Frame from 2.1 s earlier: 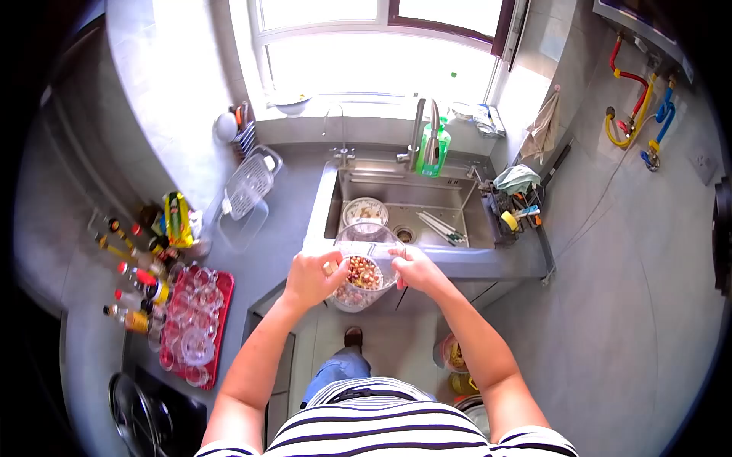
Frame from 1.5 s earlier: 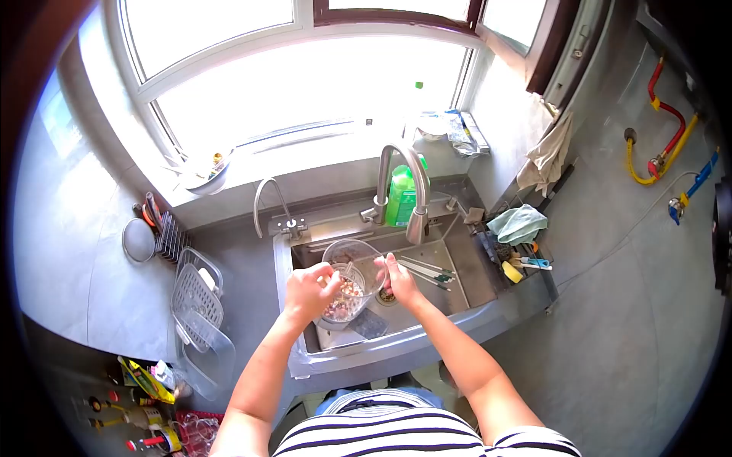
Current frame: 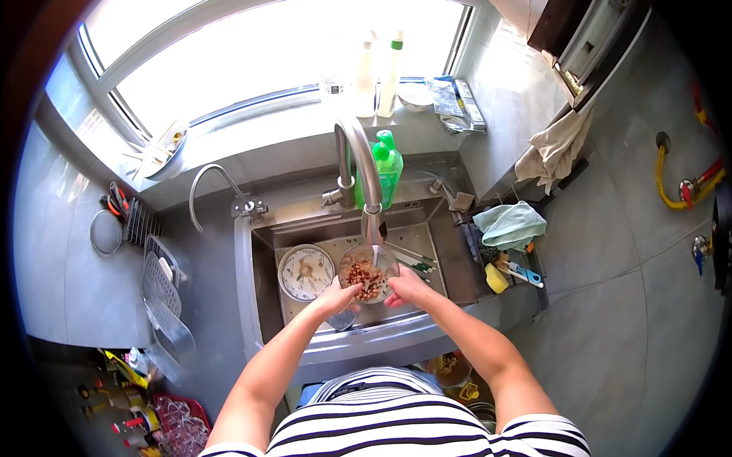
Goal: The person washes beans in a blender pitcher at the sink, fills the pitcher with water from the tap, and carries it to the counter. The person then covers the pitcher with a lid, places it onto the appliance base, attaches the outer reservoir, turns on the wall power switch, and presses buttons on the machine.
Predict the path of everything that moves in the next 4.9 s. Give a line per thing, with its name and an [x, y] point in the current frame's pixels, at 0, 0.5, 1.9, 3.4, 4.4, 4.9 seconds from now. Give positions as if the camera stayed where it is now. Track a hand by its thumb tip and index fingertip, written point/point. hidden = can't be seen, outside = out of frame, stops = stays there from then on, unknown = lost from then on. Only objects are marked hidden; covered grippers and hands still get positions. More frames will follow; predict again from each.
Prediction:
right hand: [390, 283]/[385, 272] [386, 287]/[385, 283] [373, 288]/[374, 279] [366, 294]/[365, 288] [368, 301]/[370, 300] [372, 298]/[373, 298]

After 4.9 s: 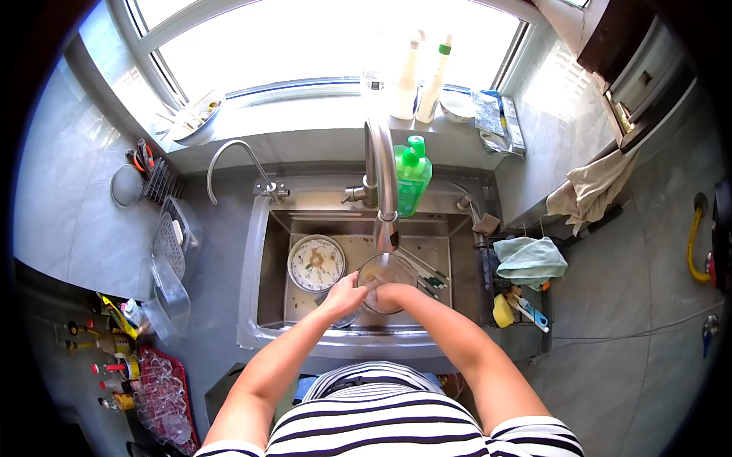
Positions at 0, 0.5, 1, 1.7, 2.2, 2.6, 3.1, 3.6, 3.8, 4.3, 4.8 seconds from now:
clear blender pitcher with white handle: [384, 282] [371, 278] [319, 267] [287, 249] [238, 315] [219, 350] [199, 359] stops
left hand: [362, 289]/[362, 280] [358, 285]/[357, 275] [291, 275]/[294, 256] [262, 257]/[264, 239] [213, 333]/[210, 307] [199, 362]/[196, 339] [174, 356]/[183, 342] stops
right hand: [374, 303]/[376, 303] [383, 292]/[379, 286] [352, 249]/[346, 239] [318, 215]/[324, 215] [262, 313]/[266, 303] [234, 346]/[245, 339] [228, 371]/[233, 366] [219, 362]/[226, 350] [224, 363]/[228, 356] [232, 357]/[236, 347] [225, 355]/[227, 345]

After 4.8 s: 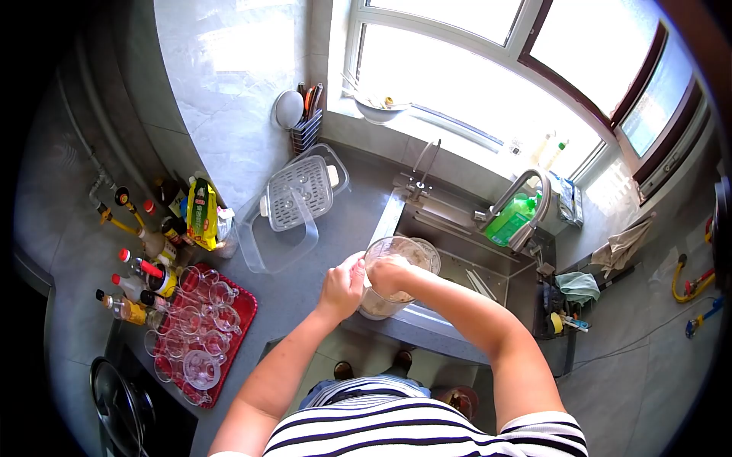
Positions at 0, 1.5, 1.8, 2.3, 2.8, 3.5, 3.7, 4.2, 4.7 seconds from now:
clear blender pitcher with white handle: [390, 278] [390, 277] [400, 273] [414, 274] [400, 284] stops
left hand: [362, 261]/[363, 254] [371, 275]/[366, 256] [381, 274]/[368, 248] [430, 256]/[413, 235] [437, 268]/[418, 250] [438, 272]/[423, 256] [434, 270]/[422, 255] [429, 263]/[416, 251] [428, 261]/[415, 250]
right hand: [379, 290]/[374, 285] [379, 277]/[381, 277] [438, 250]/[432, 246] [447, 251]/[428, 241] [427, 267]/[415, 257] [421, 274]/[409, 265] [421, 273]/[409, 263] [417, 268]/[404, 259] [417, 268]/[404, 260]

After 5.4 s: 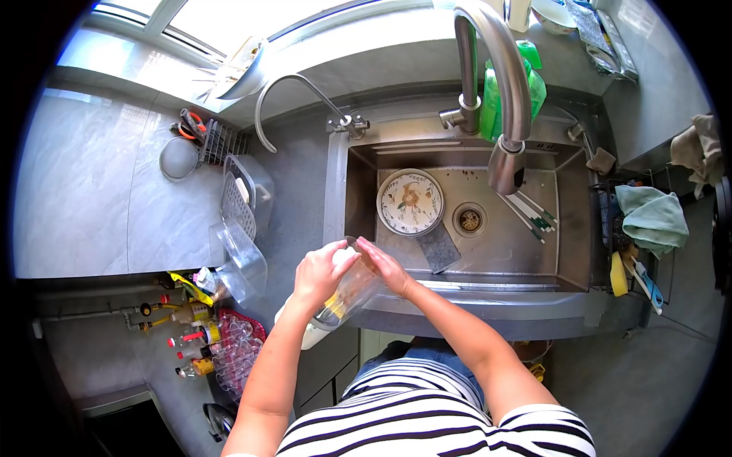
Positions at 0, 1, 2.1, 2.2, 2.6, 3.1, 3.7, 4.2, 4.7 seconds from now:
left hand: [355, 256]/[342, 243] [356, 249]/[344, 239] [357, 244]/[345, 235] [357, 243]/[344, 235] [360, 242]/[346, 234] [364, 239]/[350, 232] [367, 235]/[352, 231] [370, 231]/[353, 229] [372, 230]/[355, 228]

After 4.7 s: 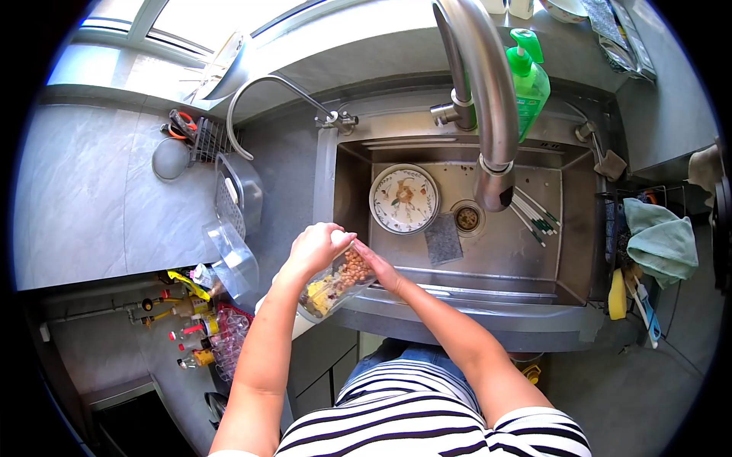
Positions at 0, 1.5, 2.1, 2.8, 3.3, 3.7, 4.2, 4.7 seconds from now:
clear blender pitcher with white handle: [329, 284] [246, 258] [251, 185] [250, 180] stops
left hand: [355, 237]/[339, 233] [199, 265]/[198, 240] [207, 208]/[202, 185] [218, 214]/[205, 197] [248, 238]/[244, 223] [338, 194]/[325, 160] [344, 173]/[331, 142] [339, 192]/[328, 160]
right hand: [364, 251]/[350, 240] [253, 262]/[257, 236] [244, 202]/[254, 157] [246, 212]/[253, 157] [270, 217]/[261, 175] [342, 147]/[347, 119] [348, 133]/[343, 113] [363, 166]/[349, 140]

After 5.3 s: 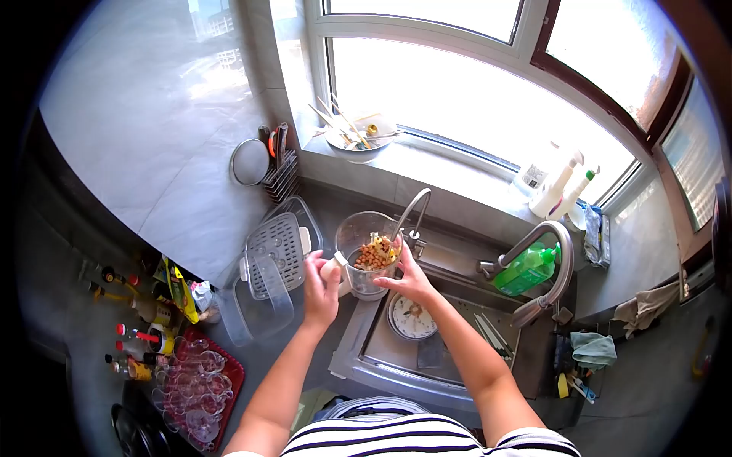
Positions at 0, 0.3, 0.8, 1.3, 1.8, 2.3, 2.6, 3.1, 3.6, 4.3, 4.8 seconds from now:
left hand: [337, 268]/[323, 255] [336, 270]/[328, 259] [343, 259]/[332, 239] stops
right hand: [374, 284]/[398, 233] [369, 290]/[402, 246] [366, 281]/[409, 237] [377, 268]/[406, 235] stops

